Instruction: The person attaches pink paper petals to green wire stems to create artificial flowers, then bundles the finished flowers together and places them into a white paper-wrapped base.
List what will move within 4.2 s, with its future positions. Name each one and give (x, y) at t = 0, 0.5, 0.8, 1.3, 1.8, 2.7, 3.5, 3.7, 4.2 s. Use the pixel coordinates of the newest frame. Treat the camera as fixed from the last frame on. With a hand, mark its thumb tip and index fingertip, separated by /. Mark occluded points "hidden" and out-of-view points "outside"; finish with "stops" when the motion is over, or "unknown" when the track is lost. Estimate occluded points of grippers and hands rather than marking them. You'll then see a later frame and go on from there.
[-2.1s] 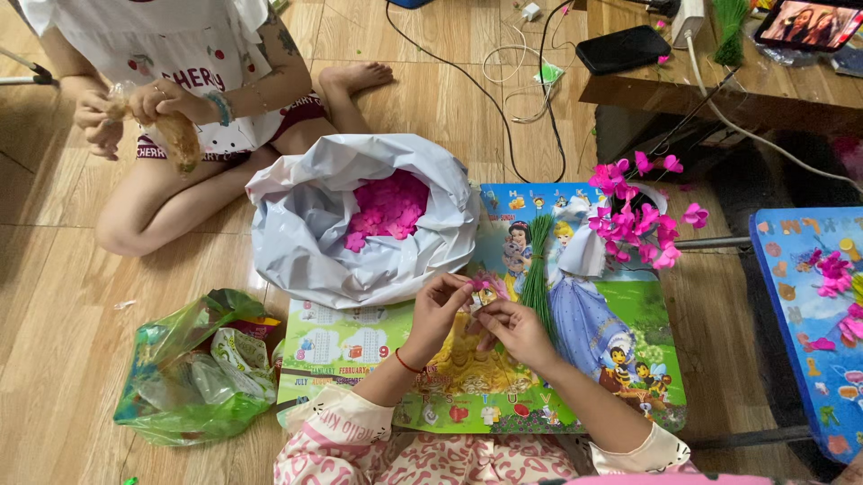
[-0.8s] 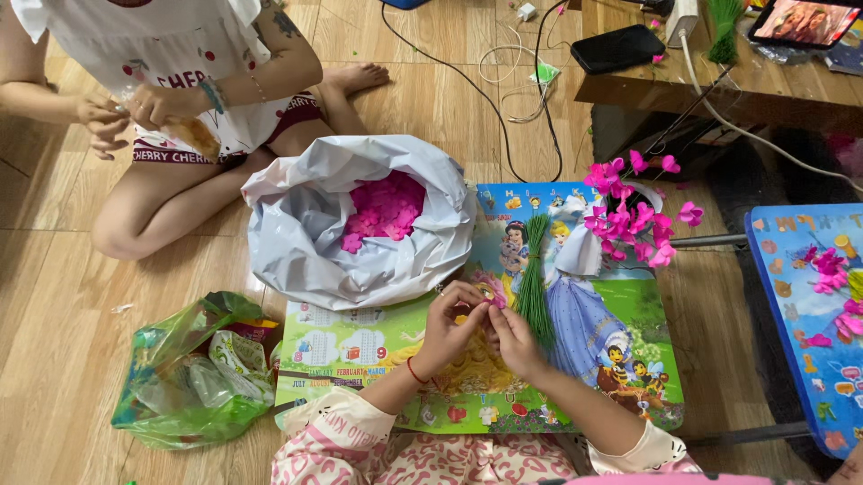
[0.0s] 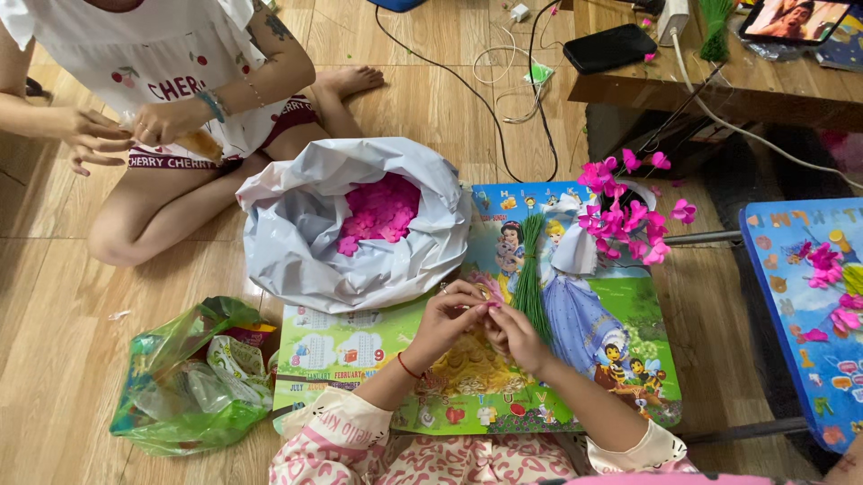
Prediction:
pink paper flower on a wire stem: (491, 306) (486, 301) (485, 299) (486, 299) (487, 300) (484, 299) (484, 300) (485, 299) (477, 291)
left hand: (486, 307)/(488, 302) (483, 306)/(483, 300) (479, 298)/(478, 293) (479, 298)/(478, 293) (482, 300)/(478, 295) (477, 298)/(472, 299) (478, 299)/(472, 303) (480, 299)/(473, 303) (446, 279)/(478, 280)
right hand: (493, 309)/(489, 329) (487, 307)/(481, 309) (486, 306)/(481, 304) (484, 300)/(475, 312) (490, 305)/(475, 311) (479, 306)/(480, 305) (482, 308)/(480, 314) (482, 307)/(479, 312) (484, 304)/(478, 301)

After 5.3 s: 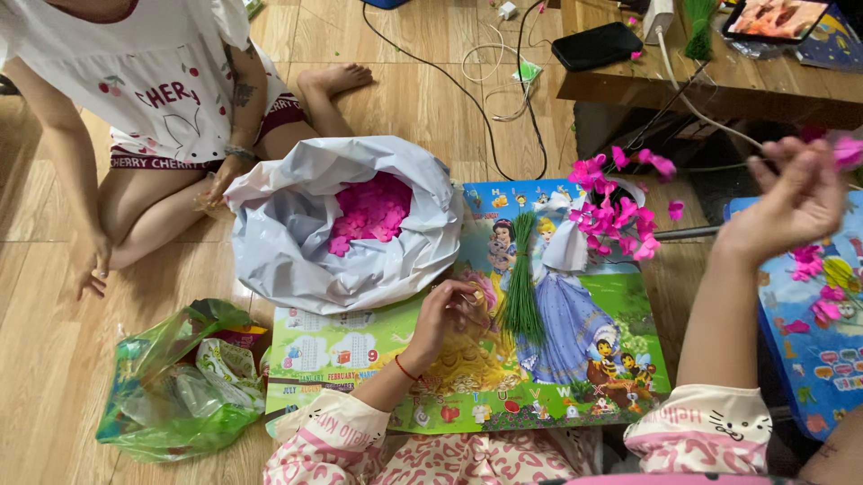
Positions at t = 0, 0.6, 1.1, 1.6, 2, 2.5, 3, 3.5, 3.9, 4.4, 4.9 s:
bunch of pink paper flowers: (616, 206) (616, 206) (616, 206) (619, 201) (629, 172) (620, 173) (610, 173) (593, 180) (647, 159) (673, 141) (655, 151)
left hand: (451, 286)/(473, 294) (451, 286)/(472, 296) (454, 287)/(474, 296) (458, 289)/(475, 293) (460, 292)/(476, 296) (460, 292)/(474, 296) (465, 294)/(477, 301) stops
right hand: (812, 156)/(820, 147) (844, 167)/(846, 156) (663, 195)/(654, 182) (611, 259)/(627, 203) (591, 190)/(606, 190) (590, 207)/(611, 190) (623, 229)/(623, 173) (577, 201)/(620, 129) (611, 166)/(650, 120) (632, 149)/(650, 127) (608, 151)/(623, 134)

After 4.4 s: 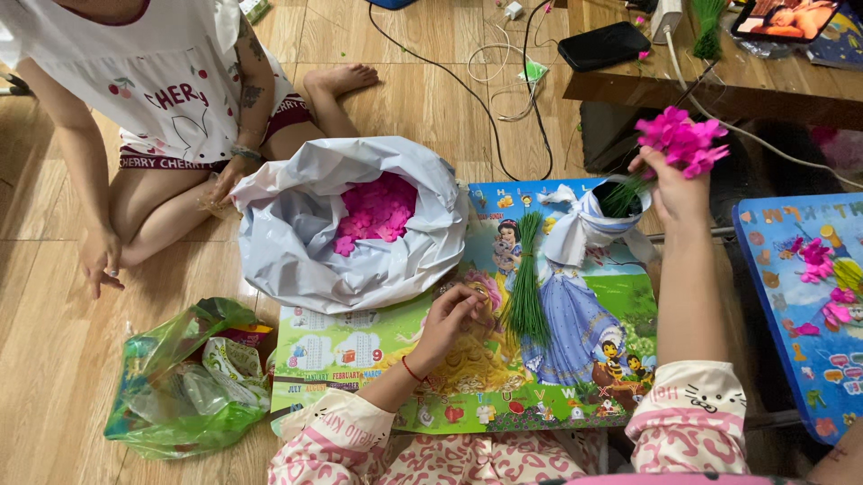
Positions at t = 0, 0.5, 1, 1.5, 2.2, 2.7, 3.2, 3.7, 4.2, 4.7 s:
bunch of pink paper flowers: (681, 141) (663, 152) (642, 154) (631, 156) stops
single green wire stem: hidden hidden hidden hidden hidden hidden (495, 333) (608, 257) (498, 305) (507, 310)
left hand: (475, 298)/(483, 302) (476, 298)/(485, 297) (475, 298)/(485, 296) (477, 298)/(486, 301) (491, 318)/(485, 310) (494, 322)/(484, 307) (489, 328)/(491, 312) (479, 303)/(476, 295) (493, 316)/(499, 317) (498, 326)/(501, 325)
right hand: (639, 149)/(658, 128) (615, 152)/(631, 135) (612, 176)/(684, 113) (620, 210)/(634, 173) (523, 306)/(534, 305) (502, 299)/(498, 299) (493, 345)/(480, 344) (609, 254)/(618, 234) (507, 288)/(504, 274) (513, 292)/(506, 282)

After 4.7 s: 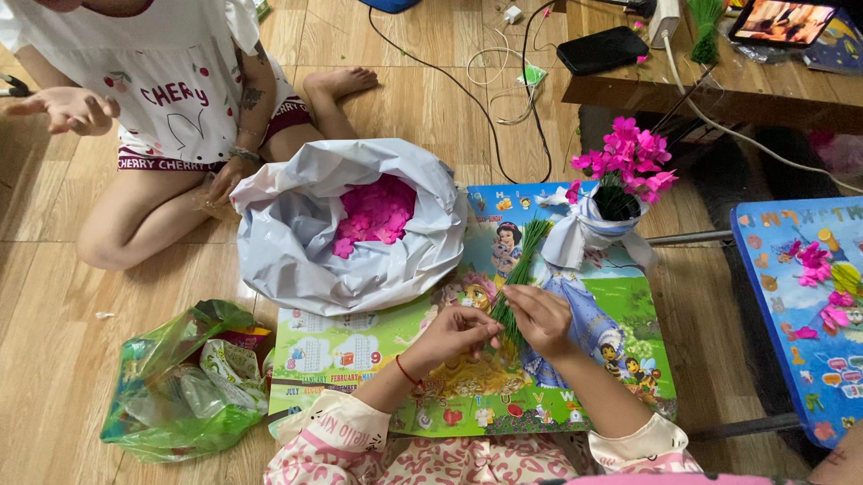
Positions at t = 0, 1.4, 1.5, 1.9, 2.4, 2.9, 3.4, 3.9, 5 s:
single green wire stem: (506, 313) (502, 317) (502, 316) (501, 296) (514, 286) (507, 291) (502, 312) stops
pink paper petal: hidden hidden hidden hidden hidden (471, 291) (492, 310) (486, 302) (489, 302)
left hand: (496, 329)/(500, 328) (500, 329)/(505, 328) (500, 329)/(504, 327) (451, 296)/(461, 288) (369, 214)/(371, 215) (468, 302)/(464, 300) (486, 311)/(487, 306) (475, 299)/(477, 301) (481, 306)/(483, 302)
right hand: (511, 295)/(505, 285) (514, 301)/(507, 295) (512, 302)/(505, 295) (522, 285)/(512, 287) (526, 277)/(517, 280) (522, 286)/(510, 291) (498, 311)/(499, 310) (495, 320)/(491, 304) (499, 314)/(496, 310)

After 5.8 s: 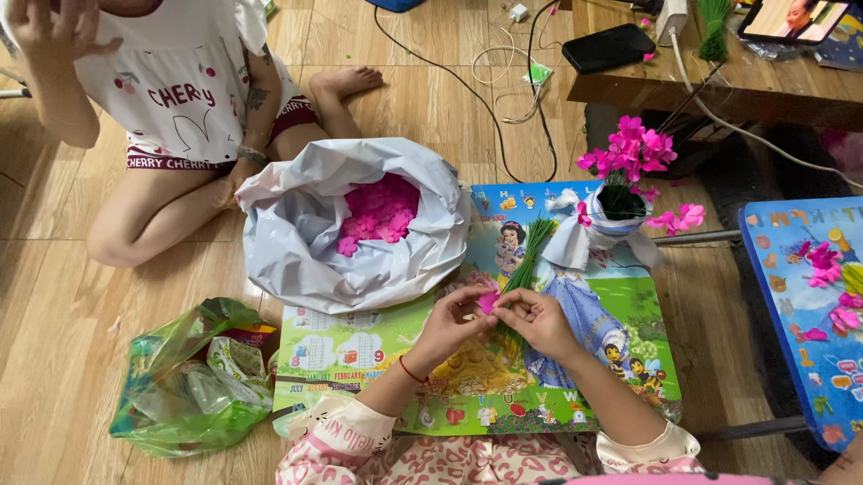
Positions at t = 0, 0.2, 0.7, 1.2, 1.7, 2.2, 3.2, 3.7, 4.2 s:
left hand: (496, 323)/(491, 292) (496, 318)/(493, 293) (498, 320)/(494, 289) (495, 318)/(490, 287) (485, 312)/(488, 304) (481, 309)/(479, 304) (483, 310)/(480, 297) (490, 317)/(483, 293) (487, 311)/(481, 293)

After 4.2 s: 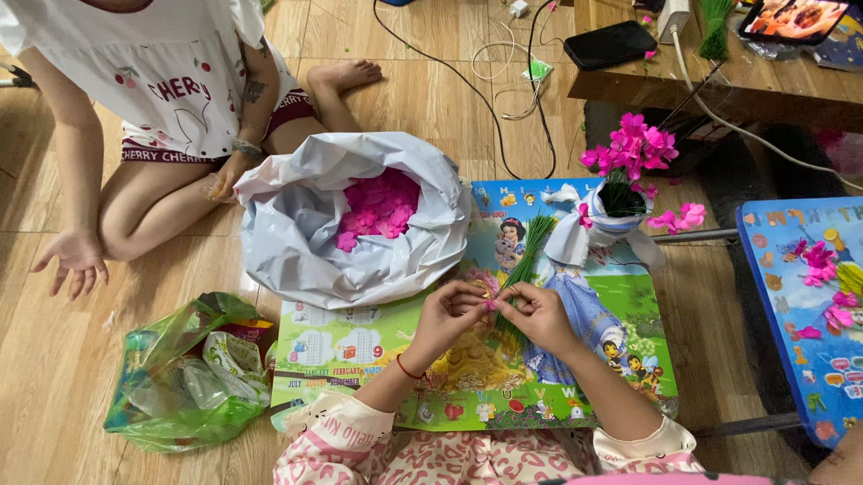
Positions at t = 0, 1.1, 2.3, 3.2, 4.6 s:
left hand: (489, 306)/(483, 288) (495, 310)/(490, 304) (483, 302)/(484, 307) (485, 306)/(487, 311) (487, 308)/(491, 304)

